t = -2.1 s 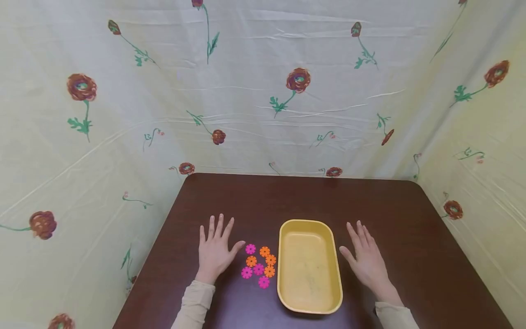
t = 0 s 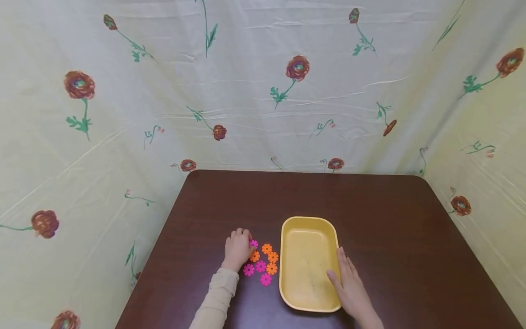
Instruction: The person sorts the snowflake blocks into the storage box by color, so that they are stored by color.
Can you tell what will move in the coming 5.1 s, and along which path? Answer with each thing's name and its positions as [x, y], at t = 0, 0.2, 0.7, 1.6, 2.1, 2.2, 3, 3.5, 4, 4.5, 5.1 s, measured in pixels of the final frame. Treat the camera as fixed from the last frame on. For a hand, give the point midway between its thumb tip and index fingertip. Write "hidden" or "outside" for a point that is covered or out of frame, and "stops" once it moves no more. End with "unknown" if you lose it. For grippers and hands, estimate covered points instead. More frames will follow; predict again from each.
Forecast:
pink snowflake block: [253, 244] [253, 242] [281, 222] [318, 232] [323, 242] stops
left hand: [245, 244] [247, 239] [273, 221] [309, 228] [314, 240] [313, 239] [308, 222] [269, 224] [244, 251] [242, 267] [239, 274]

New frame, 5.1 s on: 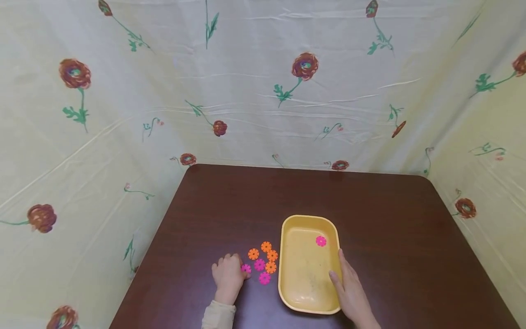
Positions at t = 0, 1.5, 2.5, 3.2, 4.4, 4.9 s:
pink snowflake block: [246, 269] [299, 220] [312, 239] stops
left hand: [238, 272] [288, 217] [299, 238] [297, 234] [255, 242] [250, 258]

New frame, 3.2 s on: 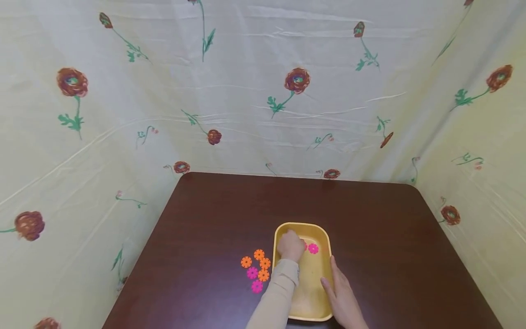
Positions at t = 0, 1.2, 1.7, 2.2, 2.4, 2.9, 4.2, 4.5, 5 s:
pink snowflake block: [252, 273] [252, 273] [252, 273] [252, 273] [255, 272] [253, 270] hidden [316, 257] [316, 261]
left hand: [290, 240] [248, 248] [243, 265] [244, 271] [243, 271] [244, 269] [300, 249] [302, 260] [305, 255]

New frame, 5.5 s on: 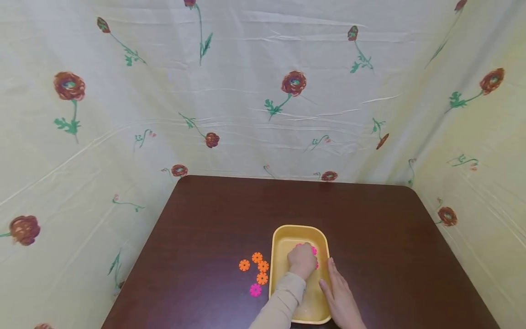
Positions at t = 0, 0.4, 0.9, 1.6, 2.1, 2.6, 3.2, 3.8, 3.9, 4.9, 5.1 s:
pink snowflake block: [256, 290] [256, 290] [256, 290] [256, 290] [256, 290] [258, 287] [257, 285] [256, 261] [257, 256] [298, 236] [301, 243]
left hand: [304, 254] [303, 235] [266, 231] [249, 276] [249, 286] [249, 286] [248, 278] [246, 255] [247, 251] [287, 230] [290, 238]

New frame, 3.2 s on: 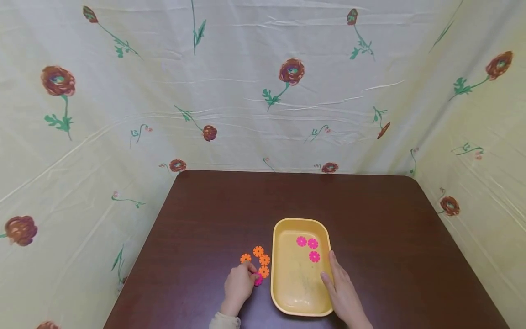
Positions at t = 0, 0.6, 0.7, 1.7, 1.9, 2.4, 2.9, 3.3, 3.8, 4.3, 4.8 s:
pink snowflake block: [258, 280] [257, 256] [258, 251] [298, 230] [301, 237] [303, 252] stops
left hand: [248, 273] [247, 250] [248, 246] [287, 225] [290, 232] [290, 249] [291, 251] [293, 247] [263, 226] [241, 248] [242, 255]

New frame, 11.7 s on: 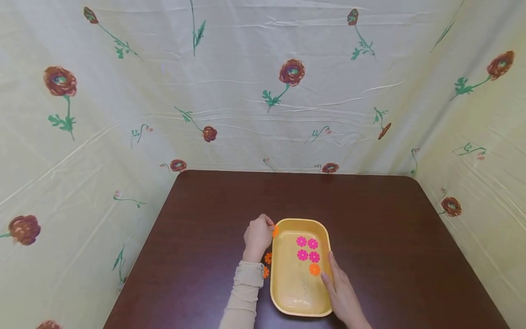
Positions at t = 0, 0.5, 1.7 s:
orange snowflake block: [274, 230] [301, 250] [303, 269]
left hand: [265, 226] [290, 243] [291, 260]

